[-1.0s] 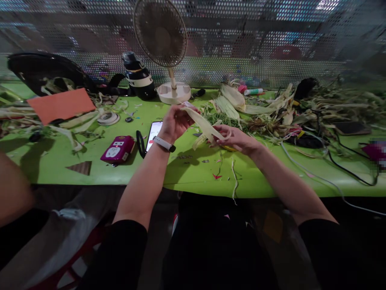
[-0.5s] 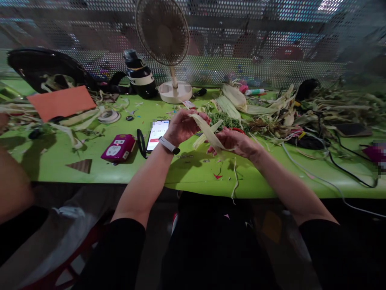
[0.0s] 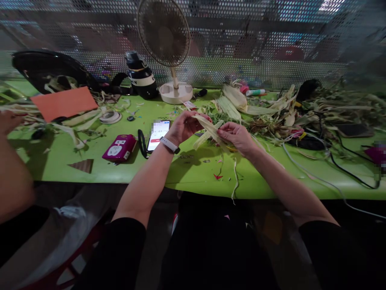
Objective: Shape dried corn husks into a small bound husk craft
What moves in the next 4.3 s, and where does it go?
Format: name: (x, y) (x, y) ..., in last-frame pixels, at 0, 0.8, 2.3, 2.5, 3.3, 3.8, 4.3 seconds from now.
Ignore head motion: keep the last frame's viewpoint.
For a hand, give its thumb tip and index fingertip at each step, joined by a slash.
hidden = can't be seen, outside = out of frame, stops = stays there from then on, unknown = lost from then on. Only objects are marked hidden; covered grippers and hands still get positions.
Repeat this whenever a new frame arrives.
wide pale corn husk: (210, 130) (207, 127) (211, 127) (212, 123) (213, 125) (205, 121) (197, 114)
left hand: (195, 110)/(201, 115) (194, 108)/(199, 114) (198, 119)/(196, 119) (191, 112)/(186, 119) (213, 116)/(215, 123) (200, 104)/(201, 108) (189, 98)/(190, 102)
right hand: (216, 132)/(218, 133) (215, 133)/(219, 136) (220, 132)/(223, 134) (225, 127)/(228, 129) (214, 132)/(215, 132) (212, 136)/(213, 134) (212, 133)/(208, 130)

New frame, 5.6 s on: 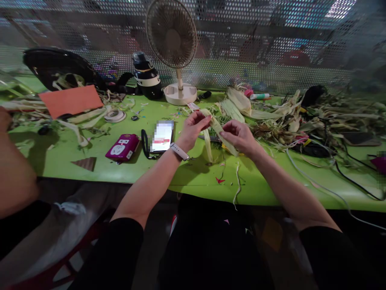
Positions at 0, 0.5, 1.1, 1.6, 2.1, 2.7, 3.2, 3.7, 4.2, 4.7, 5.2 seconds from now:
wide pale corn husk: (219, 130) (224, 137) (223, 143) (219, 140) (219, 133) (222, 136) (220, 139) (220, 141) (220, 140) stops
left hand: (214, 117)/(207, 120) (218, 126)/(216, 118) (220, 133)/(219, 126) (216, 126)/(213, 122) (223, 139)/(216, 139) (222, 140)/(218, 140) (223, 143)/(221, 140) (223, 142)/(221, 140) (223, 141)/(219, 141) stops
right hand: (219, 132)/(223, 131) (224, 126)/(229, 129) (226, 125)/(234, 128) (219, 134)/(222, 135) (221, 128)/(227, 132) (218, 138)/(223, 137) (218, 140)/(221, 140) (219, 141)/(224, 141) stops

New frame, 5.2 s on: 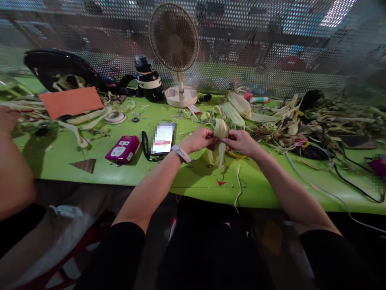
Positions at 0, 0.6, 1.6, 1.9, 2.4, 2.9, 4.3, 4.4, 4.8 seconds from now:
wide pale corn husk: (221, 139) (221, 137) (221, 133) (224, 126) (243, 120) (226, 127) (227, 140) (227, 140) (232, 127)
right hand: (220, 141)/(225, 144) (224, 141)/(228, 144) (225, 137)/(230, 142) (227, 131)/(228, 133) (248, 114)/(252, 116) (221, 128)/(225, 112) (229, 124)/(235, 125) (229, 126)/(234, 123) (243, 123)/(242, 122)

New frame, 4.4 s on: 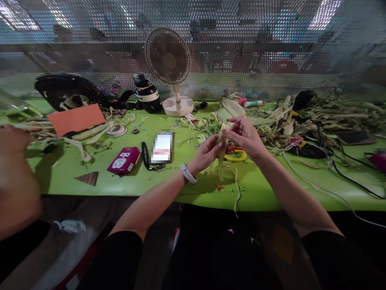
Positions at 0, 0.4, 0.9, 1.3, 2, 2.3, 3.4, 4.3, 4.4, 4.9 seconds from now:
wide pale corn husk: (223, 145) (225, 132) (211, 113) (226, 116) (227, 119) (228, 119) (184, 96) (182, 98) (188, 100) (213, 111)
narrow pale corn husk strip: (209, 163) (209, 163) (209, 163) (209, 163) (209, 163) (209, 163) (209, 163) (207, 115) (213, 116) (223, 121)
left hand: (228, 144)/(227, 142) (217, 135)/(220, 136) (218, 133)/(219, 135) (226, 141)/(227, 141) (228, 144)/(222, 149) (228, 144)/(223, 147) (193, 120)/(192, 121) (192, 120)/(190, 122) (196, 122)/(193, 123) (213, 136)/(210, 136)
right hand: (223, 132)/(228, 128) (235, 128)/(234, 128) (226, 139)/(220, 134) (223, 129)/(228, 130) (224, 128)/(228, 131) unknown

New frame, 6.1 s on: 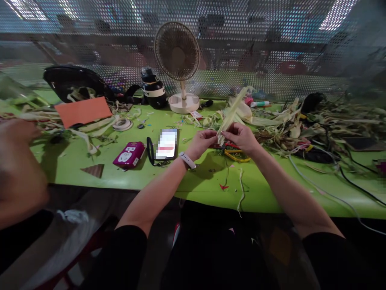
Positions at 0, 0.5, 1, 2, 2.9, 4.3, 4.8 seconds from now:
wide pale corn husk: (232, 114) (234, 114) (229, 115) (221, 111) (226, 112) (227, 117) (231, 121)
narrow pale corn husk strip: (230, 118) (233, 118) (232, 116) (231, 110) (233, 118) stops
right hand: (218, 134)/(224, 134) (221, 132)/(227, 132) (220, 135)/(225, 134) (224, 127)/(230, 130) (223, 128)/(227, 131) (219, 131)/(223, 135) (223, 128)/(222, 131)

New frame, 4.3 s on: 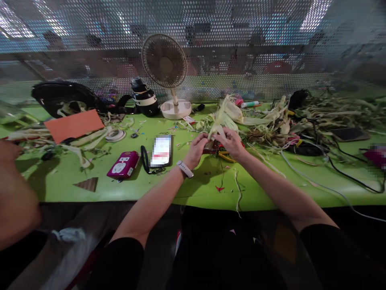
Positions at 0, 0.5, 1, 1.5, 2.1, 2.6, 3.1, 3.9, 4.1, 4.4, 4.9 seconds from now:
wide pale corn husk: (218, 120) (222, 123) (217, 128) (218, 128) stops
narrow pale corn husk strip: (222, 122) (224, 123) (218, 128) (219, 128) (221, 127) (221, 126) (221, 127) stops
right hand: (211, 135)/(215, 137) (214, 131)/(214, 133) (222, 122)/(229, 119) (226, 120)/(228, 122) (228, 119)/(239, 113) (226, 119)/(230, 119) (225, 120)/(228, 124) (229, 117)/(235, 115) (228, 117)/(234, 114) (227, 118)/(230, 118) (232, 117)/(237, 117)

